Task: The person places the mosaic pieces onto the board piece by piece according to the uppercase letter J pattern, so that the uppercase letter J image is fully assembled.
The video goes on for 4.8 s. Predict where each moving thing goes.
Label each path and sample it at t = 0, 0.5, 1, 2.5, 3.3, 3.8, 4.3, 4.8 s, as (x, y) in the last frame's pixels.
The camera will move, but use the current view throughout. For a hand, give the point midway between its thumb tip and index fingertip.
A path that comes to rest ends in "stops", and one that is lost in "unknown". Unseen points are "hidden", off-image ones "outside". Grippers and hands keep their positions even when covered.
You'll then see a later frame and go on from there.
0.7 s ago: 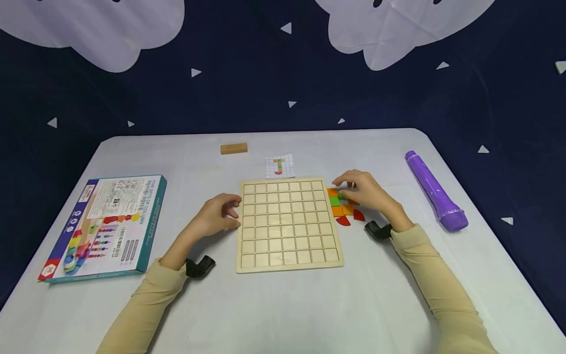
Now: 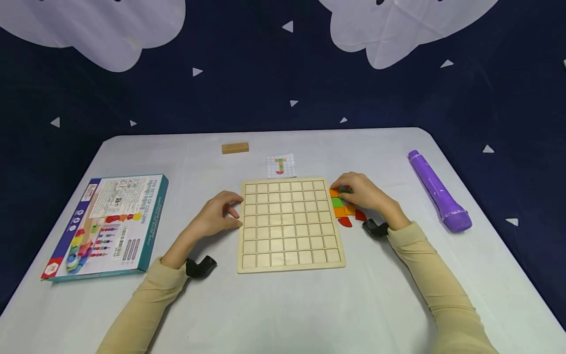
orange square tile: (334, 193) (336, 193) (337, 190) (296, 192) (279, 195) stops
right hand: (336, 192) (339, 194) (340, 191) (298, 194) (280, 196) (276, 197) (283, 192) (304, 188)

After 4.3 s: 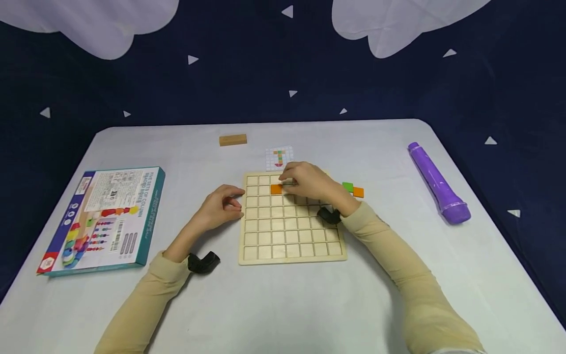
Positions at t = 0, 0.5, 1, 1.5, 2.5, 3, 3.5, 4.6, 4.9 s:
green square tile: (348, 187) hidden hidden hidden (348, 187) (348, 185) (338, 179) (303, 184) (296, 186)
right hand: (282, 186) (304, 181) (321, 182) (337, 180) (349, 188) (350, 187) (340, 181) (303, 186) (296, 188)

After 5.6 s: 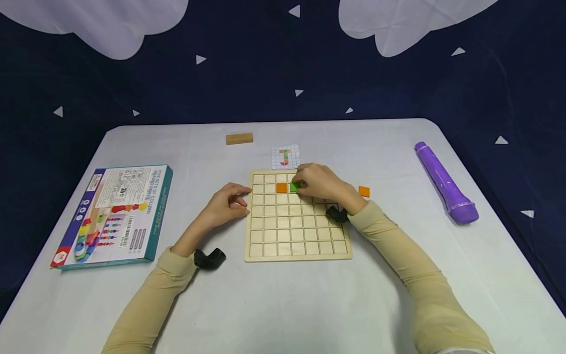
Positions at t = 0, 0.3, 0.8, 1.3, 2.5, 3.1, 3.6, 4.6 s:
orange square tile: (364, 192) (364, 192) (364, 192) (364, 192) (364, 192) (365, 191) (360, 186) (328, 183)
right hand: (296, 189) (293, 190) (299, 185) (323, 182) (364, 189) (366, 192) (361, 187) (327, 185)

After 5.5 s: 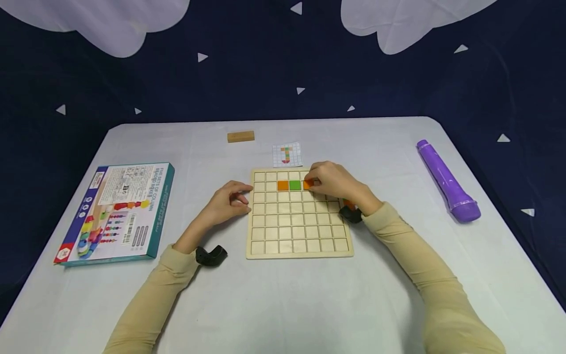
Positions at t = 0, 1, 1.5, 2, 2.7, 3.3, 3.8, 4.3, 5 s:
yellow-orange square tile: (359, 200) (359, 200) (359, 200) (359, 200) (359, 200) (359, 200) (358, 199) (358, 196) (337, 191)
right hand: (308, 185) (304, 185) (319, 182) (340, 184) (360, 194) (361, 200) (361, 200) (360, 198) (339, 192)

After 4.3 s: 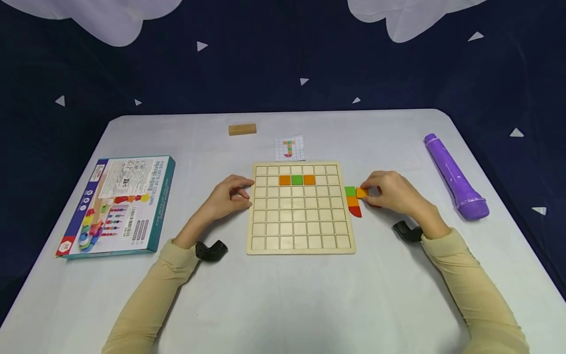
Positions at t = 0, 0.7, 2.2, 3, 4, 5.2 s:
yellow-orange square tile: (362, 193) (339, 187) (303, 189) (298, 190) stops
right hand: (364, 194) (341, 188) (304, 191) (299, 193) (327, 186) (353, 191)

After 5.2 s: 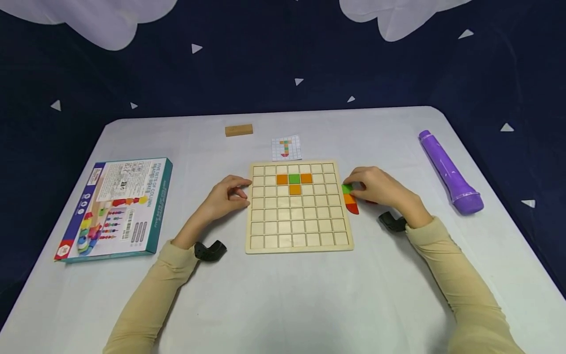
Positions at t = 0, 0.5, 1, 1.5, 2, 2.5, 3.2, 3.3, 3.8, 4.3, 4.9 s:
green square tile: (348, 188) (348, 188) (347, 186) (348, 184) (341, 185) (329, 190) (309, 195) (307, 197) (300, 200) stops
right hand: (349, 188) (351, 189) (350, 187) (353, 186) (344, 186) (332, 190) (312, 197) (310, 198) (303, 202) (297, 202) (302, 199)

